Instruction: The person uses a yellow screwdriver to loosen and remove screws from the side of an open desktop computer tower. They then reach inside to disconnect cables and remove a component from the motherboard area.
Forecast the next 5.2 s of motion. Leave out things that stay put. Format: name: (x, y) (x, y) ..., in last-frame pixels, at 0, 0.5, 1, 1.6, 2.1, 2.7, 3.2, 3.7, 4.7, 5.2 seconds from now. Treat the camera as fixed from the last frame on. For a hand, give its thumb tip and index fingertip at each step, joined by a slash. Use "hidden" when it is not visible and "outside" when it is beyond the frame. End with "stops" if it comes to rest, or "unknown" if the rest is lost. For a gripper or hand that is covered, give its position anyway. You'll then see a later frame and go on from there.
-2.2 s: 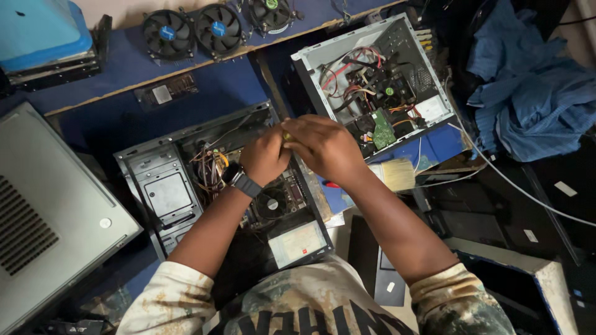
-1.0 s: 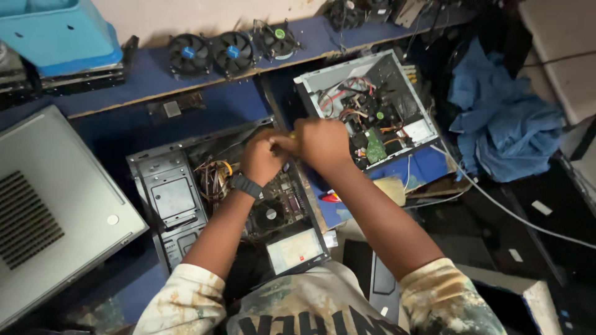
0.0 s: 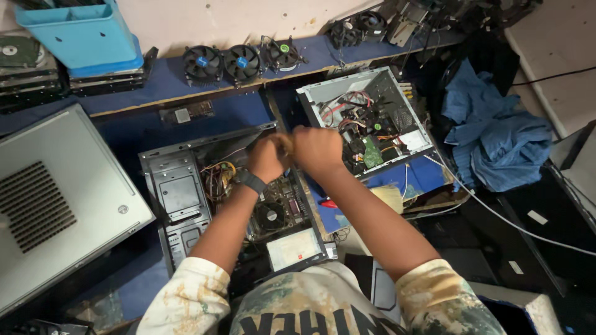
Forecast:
yellow screwdriver: (287, 146) (286, 148) (287, 143) hidden hidden hidden hidden hidden (282, 161) (268, 224)
left hand: (290, 154)/(289, 150) (293, 144)/(294, 139) (290, 147)/(292, 144) (288, 145)/(291, 142) (303, 154)/(306, 140) (287, 148)/(298, 129) (293, 149)/(294, 136) (285, 141)/(297, 128) (281, 164)/(284, 153) (307, 261)/(308, 244)
right hand: (279, 137)/(302, 142) (296, 149)/(296, 141) (284, 138)/(301, 139) (276, 142)/(296, 143) (302, 154)/(304, 153) (295, 150)/(301, 145) (286, 134)/(296, 137) (299, 145)/(296, 134) (277, 159)/(299, 166) (266, 312)/(262, 271)

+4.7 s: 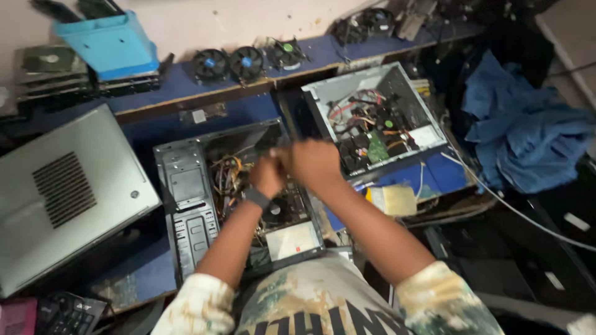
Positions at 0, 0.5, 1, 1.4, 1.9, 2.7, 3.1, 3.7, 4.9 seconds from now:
yellow screwdriver: (282, 158) (268, 218) (263, 225) (272, 227) (271, 228) (258, 219) (242, 222) (234, 256) (190, 226)
left hand: (283, 161)/(287, 151) (306, 255)/(307, 238) (303, 264)/(301, 248) (310, 269)/(306, 256) (301, 259)/(309, 244) (285, 253)/(289, 236) (268, 252)/(274, 233) (254, 293)/(265, 278) (202, 223)/(196, 220)
right hand: (274, 154)/(298, 162) (255, 298)/(254, 259) (254, 310)/(256, 272) (262, 309)/(262, 272) (310, 260)/(309, 234) (303, 270)/(298, 232) (296, 241)/(287, 220) (247, 261)/(236, 233) (279, 230)/(278, 226)

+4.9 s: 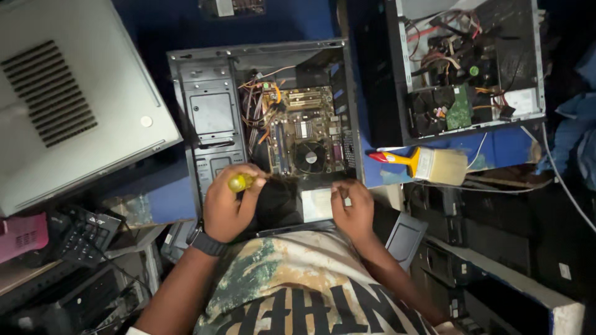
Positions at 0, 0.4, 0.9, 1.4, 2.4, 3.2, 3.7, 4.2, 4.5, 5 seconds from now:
yellow screwdriver: (246, 181) (254, 185) (257, 187) (258, 189) (287, 206) (302, 196) (299, 201) (299, 205) (292, 217) (298, 197)
left hand: (261, 180)/(253, 174) (269, 183)/(261, 178) (273, 184)/(264, 180) (274, 186)/(266, 181) (284, 212)/(300, 199) (317, 195)/(304, 191) (306, 193)/(306, 178) (296, 207)/(294, 196) (295, 213)/(290, 203) (305, 202)/(303, 190)
right hand: (336, 189)/(337, 185) (336, 189)/(336, 187) (335, 189)/(336, 185) (335, 189)/(335, 186) (334, 188)/(336, 185) (332, 194)/(333, 178) (307, 212)/(298, 194) (289, 235)/(294, 221) (285, 263)/(302, 242) (274, 189)/(296, 203)

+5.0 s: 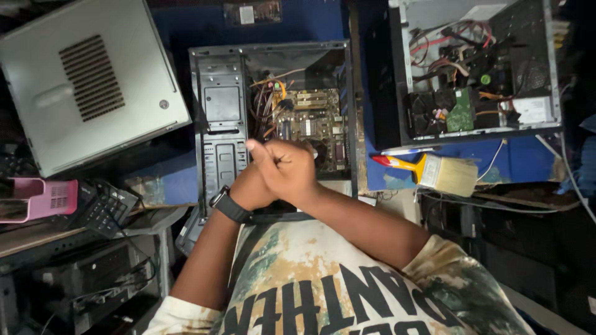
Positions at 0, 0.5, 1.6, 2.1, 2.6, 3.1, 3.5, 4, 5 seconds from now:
yellow screwdriver: (278, 167) (289, 174) (275, 175) (271, 178) (282, 181) (279, 186) hidden hidden hidden
left hand: (290, 178)/(289, 167) (294, 184)/(289, 175) (277, 176)/(272, 168) (282, 184)/(279, 176) (285, 180)/(278, 170) (286, 185)/(285, 172) (285, 194)/(286, 180) (277, 184)/(278, 165) (281, 175)/(278, 167)
right hand: (249, 147)/(271, 166) (269, 177)/(276, 182) (253, 180)/(257, 184) (257, 198)/(271, 193) (266, 201)/(285, 175) (274, 203)/(269, 186) (281, 209)/(268, 195) (299, 189)/(270, 179) (312, 176)/(289, 160)

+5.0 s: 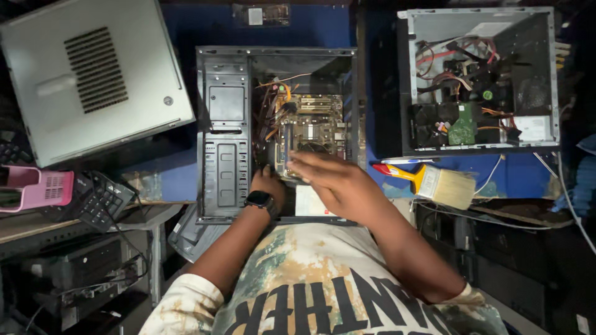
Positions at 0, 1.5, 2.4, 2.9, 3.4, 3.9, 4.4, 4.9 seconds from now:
yellow screwdriver: hidden (281, 171) (282, 180) (294, 182) (294, 183) (289, 190) (230, 168) (230, 144)
left hand: (280, 179)/(277, 171) (282, 184)/(286, 151) (283, 187)/(289, 159) (283, 187)/(289, 175) (278, 187)/(294, 174) (285, 193)/(295, 177) (231, 197)/(235, 192) (224, 181)/(232, 176)
right hand: (312, 182)/(292, 164) (258, 191)/(265, 171) (274, 202)/(273, 179) (271, 189)/(277, 175) (275, 187)/(289, 179) (266, 203)/(282, 188) (291, 195)/(293, 178) (287, 164)/(292, 155)

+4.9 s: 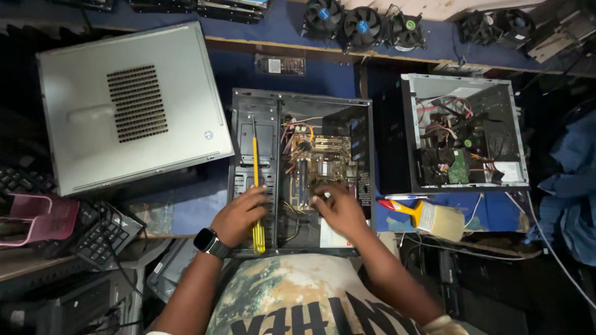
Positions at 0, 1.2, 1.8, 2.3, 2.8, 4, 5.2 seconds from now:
left hand: (254, 218)/(263, 213) (259, 196)/(266, 189) (249, 187)/(248, 179) (250, 186)/(248, 179) (248, 187)/(247, 179) (257, 179)/(257, 171) (288, 233)/(286, 232)
right hand: (316, 201)/(318, 193) (300, 168)/(295, 163) (309, 159)/(305, 151) (298, 165)/(297, 158) (289, 175)/(288, 162) (347, 183)/(347, 177) (352, 179)/(353, 174)

